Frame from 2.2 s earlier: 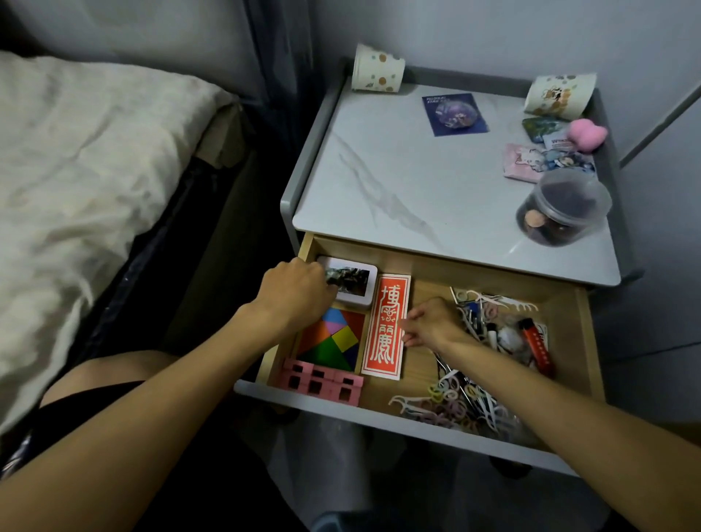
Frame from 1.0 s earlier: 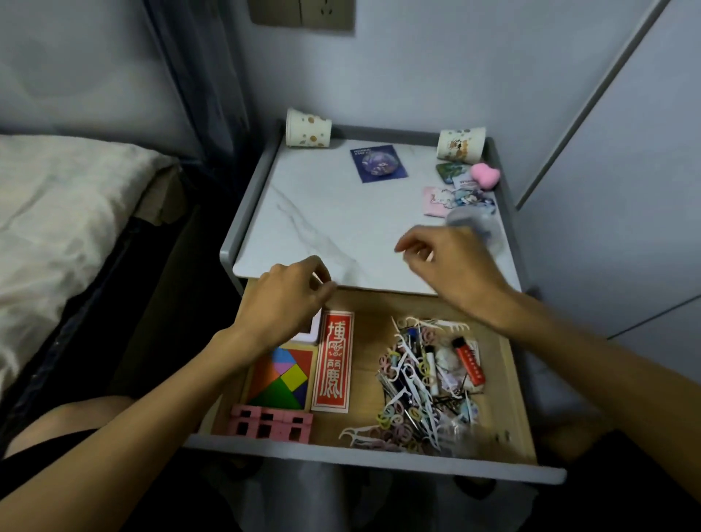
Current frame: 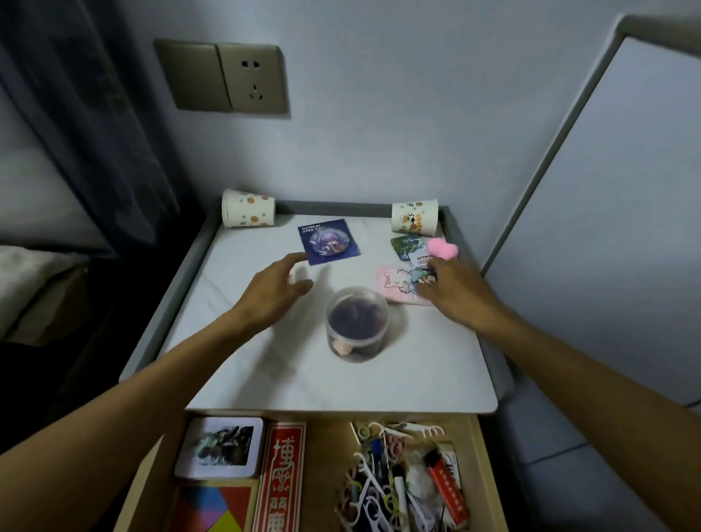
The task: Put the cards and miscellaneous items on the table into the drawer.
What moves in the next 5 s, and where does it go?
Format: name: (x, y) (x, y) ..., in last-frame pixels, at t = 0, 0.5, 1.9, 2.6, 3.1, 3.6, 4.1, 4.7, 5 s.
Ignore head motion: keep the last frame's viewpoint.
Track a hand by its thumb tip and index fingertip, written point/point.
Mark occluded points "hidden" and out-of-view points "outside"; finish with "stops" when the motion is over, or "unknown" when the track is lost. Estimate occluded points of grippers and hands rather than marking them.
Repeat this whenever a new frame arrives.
purple Star Rail badge card: (329, 241) (330, 240) (307, 276) (310, 283) (288, 272) (278, 273) (277, 273) (219, 349) (204, 511)
small green picture card: (406, 246) (406, 246) (406, 246) (406, 246) (406, 246) (344, 258) (336, 222) (248, 324) (234, 468)
small red and white card: (419, 258) (419, 258) hidden (414, 267) (375, 235) (348, 243) (342, 213) (275, 295) (253, 425)
pink cartoon packet: (401, 284) (392, 299) (349, 277) stops
round blue anime badge: (424, 277) (425, 278) (446, 312) stops
left hand: (310, 278)/(308, 252) (340, 264)/(340, 239) (321, 289)/(297, 243) (327, 292)/(296, 251) (304, 278)/(268, 242) (290, 277)/(264, 256) (278, 275)/(277, 265) (214, 319)/(227, 330) (223, 488)/(234, 476)
right hand: (414, 284)/(423, 276) (413, 291)/(418, 264) (396, 271)/(402, 255) (414, 279)/(412, 257) (370, 236)/(385, 238) (338, 251)/(351, 232) (337, 220)/(328, 213) (251, 301)/(257, 279) (223, 443)/(228, 426)

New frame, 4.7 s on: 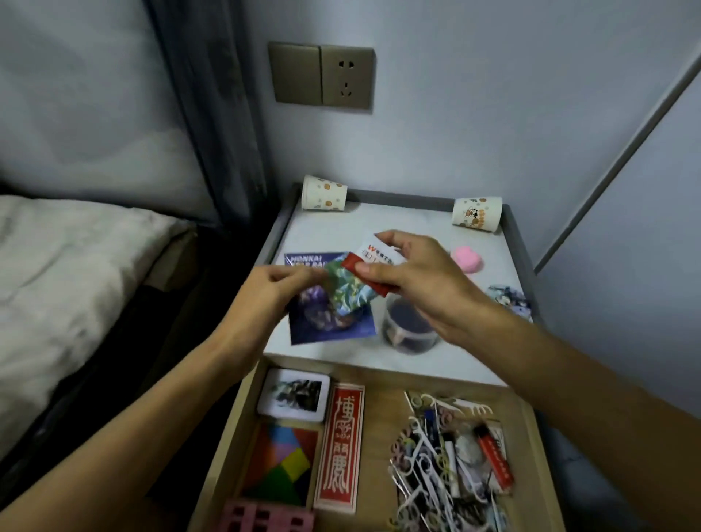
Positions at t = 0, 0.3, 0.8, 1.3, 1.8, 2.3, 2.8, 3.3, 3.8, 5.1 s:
purple Star Rail badge card: (326, 304) (308, 437) (335, 408) (320, 436) (242, 439) (196, 401) (202, 408) (226, 429) (242, 451) (264, 451)
small green picture card: (346, 287) (332, 405) (327, 364) (330, 395) (286, 405) (272, 391) (271, 390) (282, 392) stops
small red and white card: (373, 264) (354, 364) (366, 373) (362, 392) (320, 408) (296, 385) (299, 388) (298, 427) (288, 403) hidden
left hand: (328, 278)/(337, 288) (328, 413)/(333, 408) (340, 382)/(338, 379) (333, 402)/(331, 398) (274, 403)/(267, 401) (216, 377)/(217, 375) (217, 387)/(221, 382) (247, 397)/(257, 394) (278, 411)/(274, 407) (270, 429)/(281, 404)
right hand: (358, 267)/(359, 250) (332, 377)/(335, 365) (348, 374)/(353, 375) (345, 398)/(345, 396) (304, 407)/(303, 403) (283, 387)/(288, 389) (285, 385)/(290, 389) (283, 429)/(284, 410) (280, 414)/(274, 414) (306, 415)/(302, 427)

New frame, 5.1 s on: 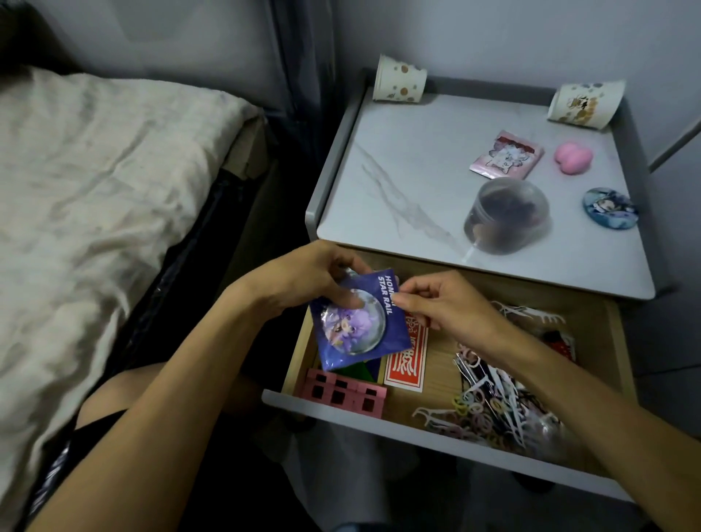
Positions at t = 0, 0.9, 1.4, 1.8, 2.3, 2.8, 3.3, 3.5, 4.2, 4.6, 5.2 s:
purple Star Rail badge card: (359, 320) (353, 344) (382, 340) stops
red tube with black cap: (559, 344) (559, 344) (559, 344) (573, 347) (589, 350) (603, 352) (590, 340) (588, 339) (563, 327) stops
small pink character charm: hidden hidden hidden hidden hidden hidden (538, 382) (537, 361) (527, 331) (510, 344) (485, 334)
left hand: (361, 305)/(369, 286) (346, 275)/(343, 271) (424, 304)/(420, 291) (466, 388)/(475, 350) (480, 374)/(485, 352) (556, 372)/(553, 365) (535, 387)/(539, 365) (533, 371)/(540, 359) (529, 336)/(526, 323) (514, 347)/(511, 340) (493, 338)/(495, 334)
right hand: (394, 297)/(389, 307) (379, 339)/(383, 351) (534, 353)/(522, 345) (541, 361)/(517, 328) (537, 364)/(533, 344) (587, 368)/(573, 362) (577, 378)/(567, 355) (576, 368)/(550, 340) (570, 370)/(521, 345) (553, 373)/(544, 348) (535, 364)/(545, 341)

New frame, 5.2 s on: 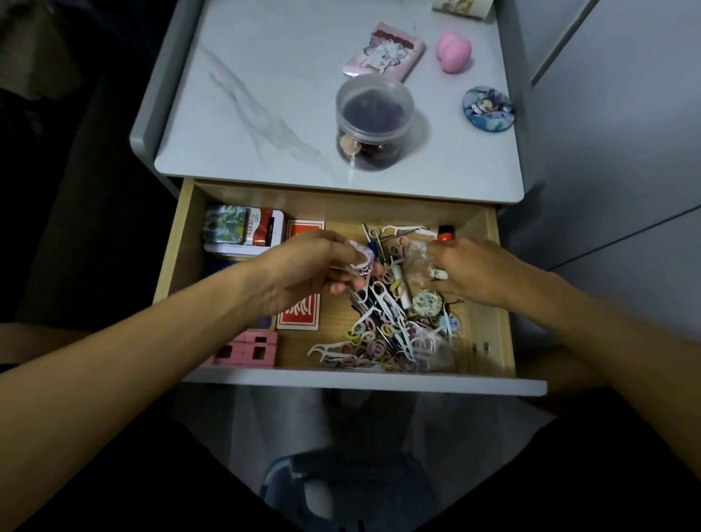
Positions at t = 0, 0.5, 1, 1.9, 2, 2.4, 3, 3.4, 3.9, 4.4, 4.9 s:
small pink character charm: (361, 259) (359, 251) (357, 253) (326, 251) (315, 258) (243, 239) (251, 222) (251, 234) (241, 218) (194, 222) (146, 226)
round white patterned trinket: (427, 303) (427, 303) (427, 303) (416, 262) (387, 248) (293, 233) (297, 246) (299, 199) (291, 239) (286, 257) (262, 332)
left hand: (368, 262)/(373, 258) (366, 255)/(366, 243) (360, 255)/(368, 243) (336, 259)/(347, 245) (332, 261)/(343, 246) (284, 230)/(289, 239) (307, 251)/(274, 241) (280, 204)/(294, 211) (292, 228)/(279, 226) (286, 245)/(265, 246) (150, 215)/(172, 210)
right hand: (423, 283)/(433, 258) (419, 265)/(430, 247) (412, 286)/(409, 255) (400, 280)/(397, 253) (375, 271)/(372, 235) (278, 255)/(279, 207) (279, 273)/(279, 216) (279, 227)/(289, 178) (270, 263)/(280, 216) (266, 272)/(270, 233) (259, 343)/(233, 320)

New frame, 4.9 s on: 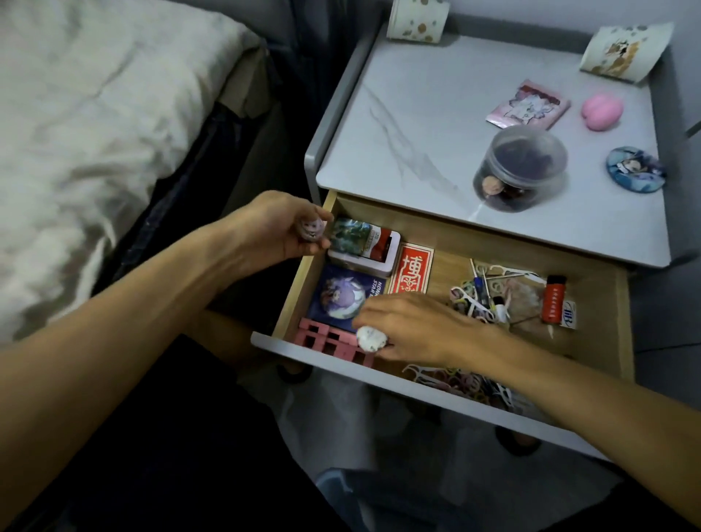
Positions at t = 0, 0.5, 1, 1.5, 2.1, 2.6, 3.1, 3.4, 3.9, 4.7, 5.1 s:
clear plastic jar with lid: (520, 167) (520, 167) (520, 167) (520, 167) (520, 167) (520, 167) (520, 167) (531, 167) (531, 159) (474, 235) (477, 246)
round blue anime badge: (635, 169) (635, 169) (635, 169) (635, 169) (635, 169) (635, 169) (635, 169) (635, 169) (608, 182) (485, 216) (473, 221)
small pink character charm: (312, 228) (330, 226) (340, 248) (311, 331) (308, 336) stops
round white patterned trinket: (371, 339) (347, 350) stops
left hand: (316, 220)/(333, 218) (338, 225)/(345, 222) (340, 235)/(345, 237) (322, 224)/(328, 228) (330, 225)/(328, 223) (333, 228)/(327, 232) (460, 198)/(452, 145) (563, 187)/(540, 105) (554, 187)/(533, 112) (486, 262)/(487, 207) (467, 196)/(472, 199)
right hand: (370, 348)/(350, 322) (359, 339)/(325, 331) (341, 243)/(342, 236) (307, 322)/(309, 314) (307, 326)/(303, 313) (307, 318)/(308, 314) (571, 185)/(565, 174) (562, 190)/(548, 170) (592, 195)/(632, 158) (491, 191)/(477, 192) (478, 195)/(474, 198)

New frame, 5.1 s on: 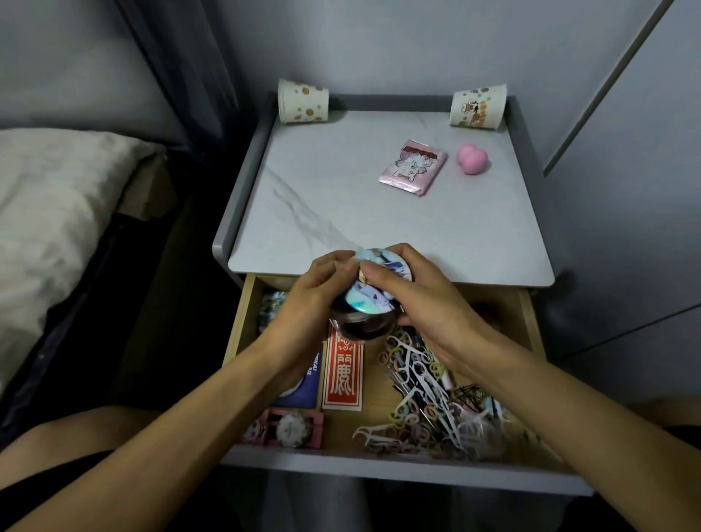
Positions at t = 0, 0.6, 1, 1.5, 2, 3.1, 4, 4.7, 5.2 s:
clear plastic jar with lid: (363, 318) (335, 318) (276, 362) (270, 367) stops
round blue anime badge: (376, 281) (291, 264) (233, 274) (255, 296) (267, 320) (261, 362) stops
left hand: (356, 266)/(367, 263) (273, 264)/(299, 266) (215, 265)/(223, 274) (240, 290)/(241, 294) (260, 310)/(257, 315) (236, 278)/(241, 283) (389, 218)/(395, 206) (418, 381)/(408, 347) (409, 377)/(406, 343)
right hand: (360, 266)/(364, 265) (320, 355)/(340, 273) (271, 396)/(273, 324) (264, 354)/(289, 270) (245, 357)/(249, 288) (251, 388)/(248, 326) (450, 245)/(437, 240) (444, 375)/(444, 353) (443, 357)/(436, 325)

